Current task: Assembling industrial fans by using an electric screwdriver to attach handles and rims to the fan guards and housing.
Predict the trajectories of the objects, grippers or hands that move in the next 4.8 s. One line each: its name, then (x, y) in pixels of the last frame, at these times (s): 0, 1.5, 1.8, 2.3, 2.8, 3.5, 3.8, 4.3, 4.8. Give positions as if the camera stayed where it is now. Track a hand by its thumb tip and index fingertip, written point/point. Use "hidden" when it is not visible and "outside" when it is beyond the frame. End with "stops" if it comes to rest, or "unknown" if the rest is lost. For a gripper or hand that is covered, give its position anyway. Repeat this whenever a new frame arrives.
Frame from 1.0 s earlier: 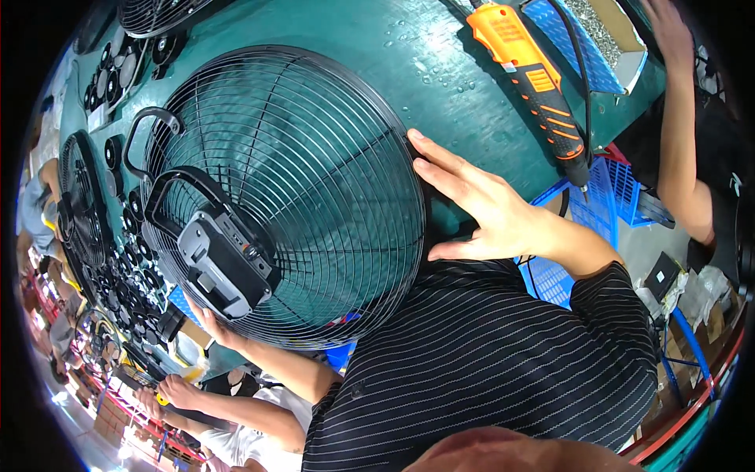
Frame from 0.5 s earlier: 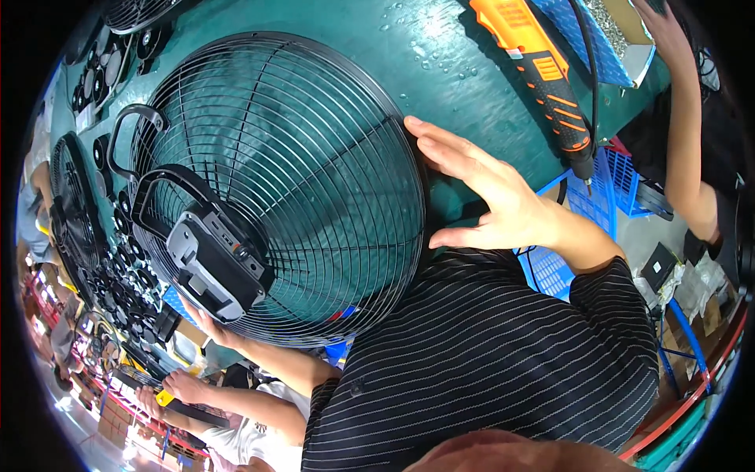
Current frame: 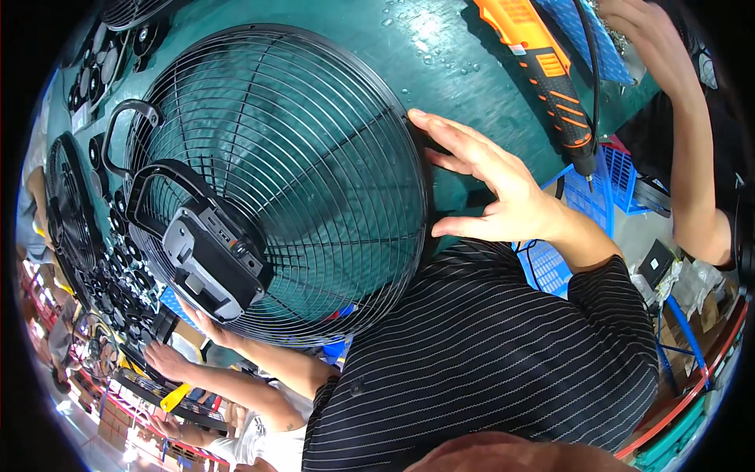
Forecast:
orange and black electric screwdriver: (544, 64) (544, 64) (544, 64) (523, 24) outside (704, 249) outside (520, 461) outside
small silver screw: hidden hidden hidden hidden hidden hidden (334, 383) (341, 365) (386, 361)
left hand: (155, 335)/(145, 333) (197, 307)/(176, 281) (200, 306)/(178, 277) (184, 331)/(178, 329) (201, 301)/(197, 295) (231, 351)/(224, 350) (347, 387)/(328, 379) (354, 370)/(333, 363) (386, 370)/(377, 356)
right hand: (443, 232)/(427, 121) (438, 232)/(417, 138) (441, 234)/(421, 143) (527, 50)/(543, 8) (526, 37)/outside unknown

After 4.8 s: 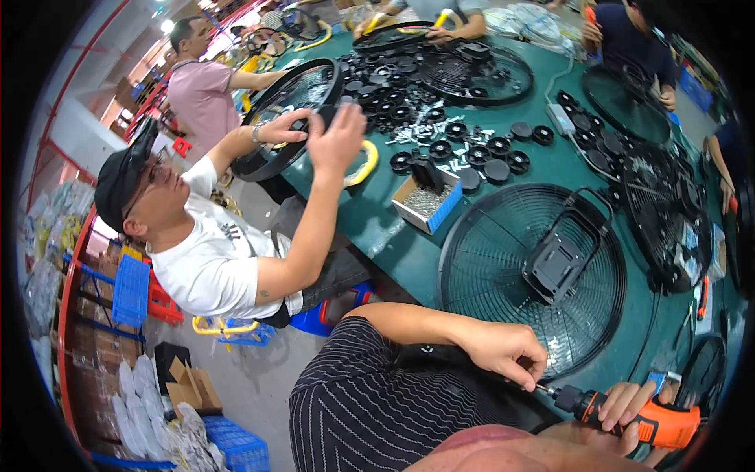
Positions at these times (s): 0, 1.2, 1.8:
orange and black electric screwdriver: (631, 418) (661, 347) (658, 338)
small silver screw: (538, 386) (615, 340) hidden
left hand: (526, 390)/(526, 382) (618, 327)/(615, 343) (618, 329)/(621, 341)
right hand: (632, 426)/(663, 388) (664, 332)/(689, 316) (650, 319)/(677, 304)

